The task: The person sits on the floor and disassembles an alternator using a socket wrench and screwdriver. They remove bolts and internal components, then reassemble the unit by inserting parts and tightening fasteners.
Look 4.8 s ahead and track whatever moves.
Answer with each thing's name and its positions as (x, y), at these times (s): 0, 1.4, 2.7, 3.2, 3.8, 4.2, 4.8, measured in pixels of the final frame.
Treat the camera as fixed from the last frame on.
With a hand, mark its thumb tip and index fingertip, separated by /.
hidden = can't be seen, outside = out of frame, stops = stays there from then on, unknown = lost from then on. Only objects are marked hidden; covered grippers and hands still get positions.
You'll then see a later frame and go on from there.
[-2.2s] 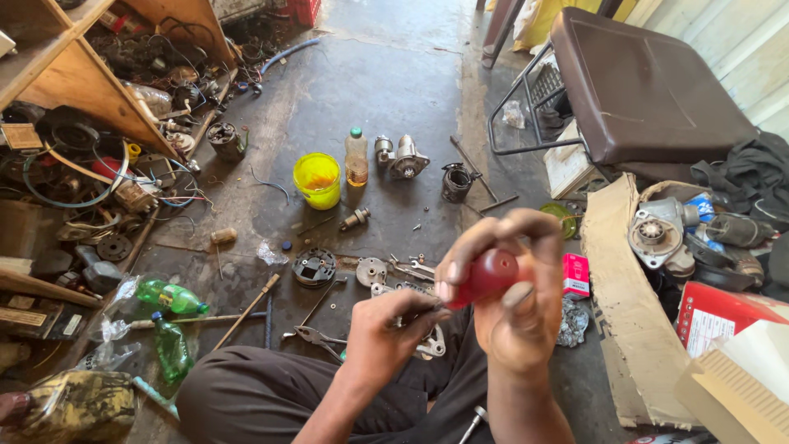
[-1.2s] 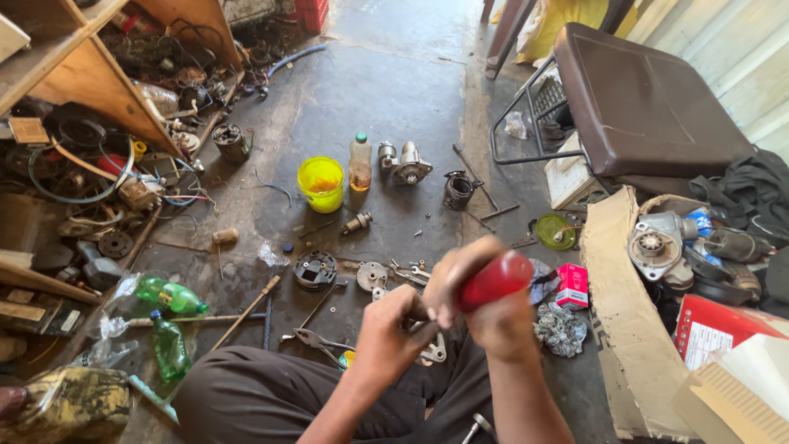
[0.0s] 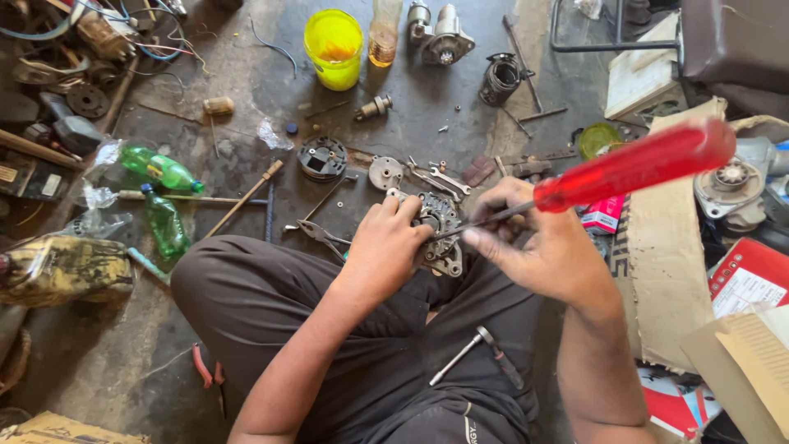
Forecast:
long red-handled screwdriver: (567, 192) (521, 163) (507, 158) stops
silver alternator: (430, 231) (422, 233) (422, 233) (422, 233) (410, 232) (412, 233) (425, 234)
small gray regulator and brush holder: hidden (398, 247) (367, 236) (365, 244) stops
left hand: (422, 247)/(425, 236) (422, 147)/(423, 133) (375, 251)/(358, 207) (353, 262)/(347, 213) (361, 265)/(354, 214) stops
right hand: (470, 238)/(479, 217) (509, 134)/(482, 137) (477, 156)/(473, 154) (472, 213)/(483, 194) (427, 238)/(425, 225) (423, 240)/(426, 226) (480, 167)/(482, 160)

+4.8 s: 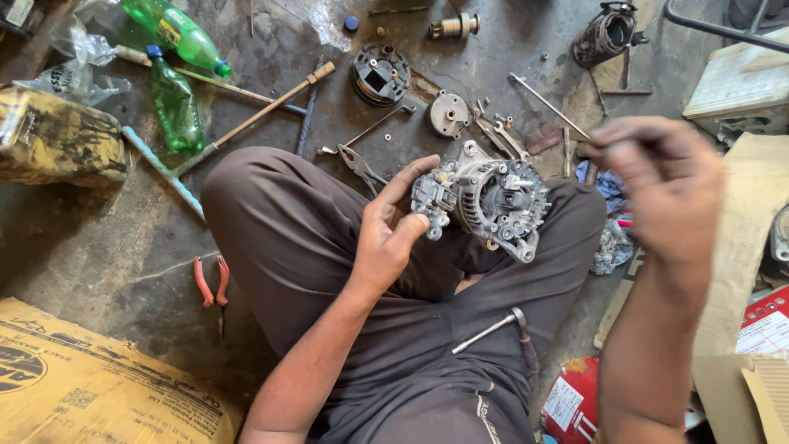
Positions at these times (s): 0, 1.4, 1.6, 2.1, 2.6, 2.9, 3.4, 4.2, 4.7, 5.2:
small gray regulator and brush holder: (433, 199) (458, 90) (486, 60) (479, 63) (472, 66) stops
left hand: (422, 221)/(434, 162) (466, 101)/(467, 62) (500, 69)/(506, 34) (474, 62)/(496, 39) (480, 220)/(481, 204) (481, 219)/(482, 203) (480, 218)/(478, 194) (497, 133)/(496, 135) (506, 137)/(499, 150) (489, 145)/(472, 158)
right hand: (616, 148)/(619, 140) (566, 163)/(567, 154) (560, 225)/(563, 212) (553, 253)/(555, 246) (553, 231)/(557, 225) (553, 235)/(558, 229) (554, 231)/(558, 226) (481, 255)/(531, 225) (525, 243)/(553, 214) (518, 234)/(524, 207)

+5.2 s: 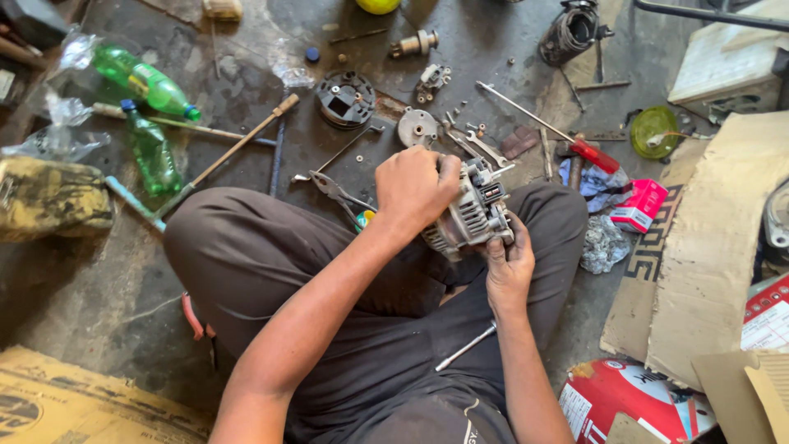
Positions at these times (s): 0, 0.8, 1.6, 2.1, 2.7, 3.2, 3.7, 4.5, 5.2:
small gray regulator and brush holder: (433, 80) (433, 80) (433, 80) (433, 80) (433, 80) (433, 80) (434, 81) (468, 140) (465, 150)
left hand: (451, 158)/(440, 172) (425, 174)/(433, 175) (421, 201)/(421, 183) (448, 238)/(457, 206) (455, 232)/(461, 206) (431, 120)/(428, 106) (439, 92)/(442, 55) (454, 159)/(470, 106) (454, 160)/(471, 114)
right hand: (496, 242)/(504, 214) (481, 256)/(503, 224) (496, 244)/(507, 196) (495, 244)/(518, 202) (493, 240)/(517, 195) (547, 215)/(564, 199) (535, 216)/(542, 207) (530, 212)/(538, 205) (527, 212)/(535, 204)

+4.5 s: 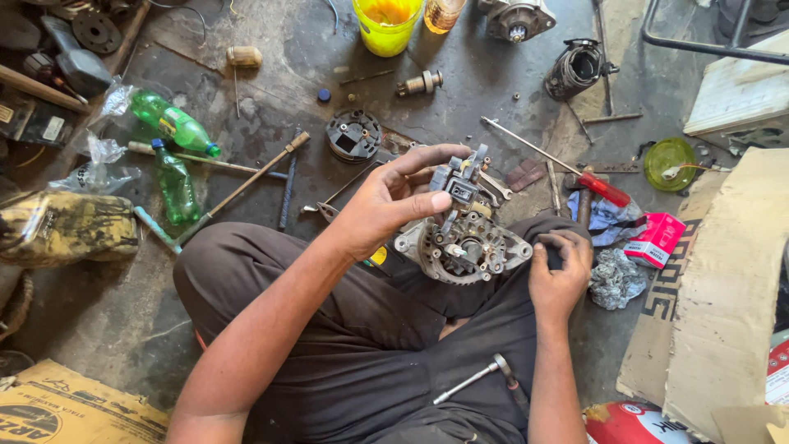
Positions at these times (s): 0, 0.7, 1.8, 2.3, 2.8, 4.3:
small gray regulator and brush holder: (460, 185) (456, 195) (444, 191) (438, 166) (449, 115) (438, 111)
left hand: (445, 203)/(464, 151) (445, 204)/(464, 159) (422, 187)/(453, 163) (438, 186)/(440, 149) (448, 122)/(457, 92) (458, 287)/(437, 204)
right hand: (537, 247)/(545, 240) (535, 246)/(542, 239) (535, 246)/(539, 239) (533, 247)/(537, 240) (530, 249)/(536, 242) (487, 379)/(488, 344)

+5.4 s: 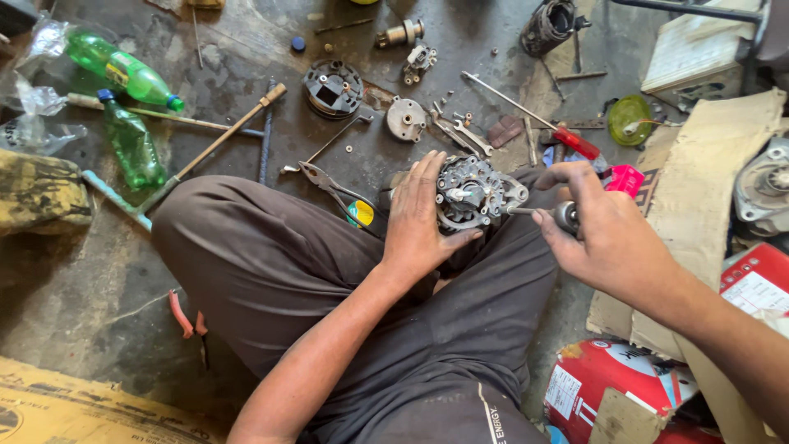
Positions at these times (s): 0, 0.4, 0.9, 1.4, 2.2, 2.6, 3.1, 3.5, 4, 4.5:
silver alternator: (469, 194) (469, 193) (482, 167) (475, 183) (462, 200) (475, 181) (468, 183) (466, 179) stops
ratchet socket wrench with extension: (565, 216) (575, 205) (616, 147) (617, 210) (473, 332) stops
left hand: (478, 237)/(438, 152) (469, 236)/(447, 150) (481, 209)/(471, 113) (453, 230)/(469, 139) (438, 243)/(466, 158) (472, 228)/(465, 137) (495, 196)/(440, 150) (490, 193)/(435, 138) (491, 198)/(438, 139) (488, 190)/(429, 134)
right hand: (538, 218)/(548, 179) (540, 208)/(556, 168) (591, 147)/(591, 129) (596, 220)/(601, 203) (459, 217)/(475, 187) (487, 189)/(497, 161) (488, 143)/(481, 139) (479, 150)/(478, 140) (480, 154)/(477, 143) (581, 167)/(589, 160)

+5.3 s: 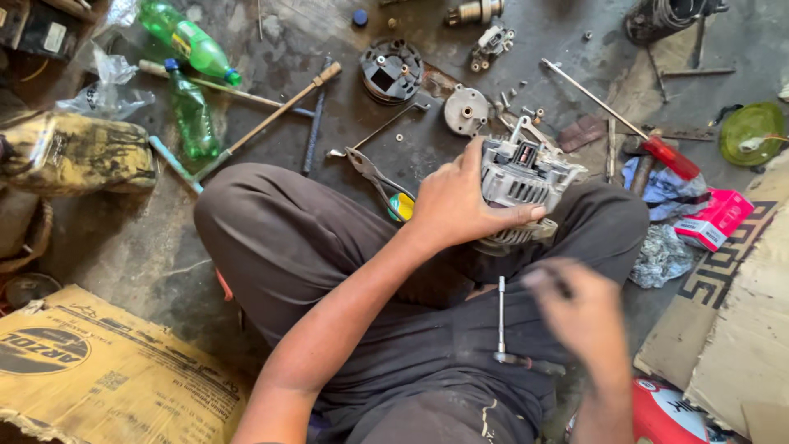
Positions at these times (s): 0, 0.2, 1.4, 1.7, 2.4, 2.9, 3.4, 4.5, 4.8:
small screwdriver with olive-tan handle: hidden hidden (709, 189) (640, 232) (583, 221) (626, 196) (594, 224) (561, 216) (627, 189)
left hand: (536, 216)/(476, 136) (509, 170)/(488, 140) (531, 224)/(482, 148) stops
right hand: (537, 285)/(541, 271) (438, 279)/(427, 249) (680, 174)/(709, 161) (610, 211)/(628, 214) (562, 201)/(573, 194) (597, 181)/(619, 178) (570, 203)/(581, 202) (555, 209)/(558, 191) (595, 180)/(615, 173)

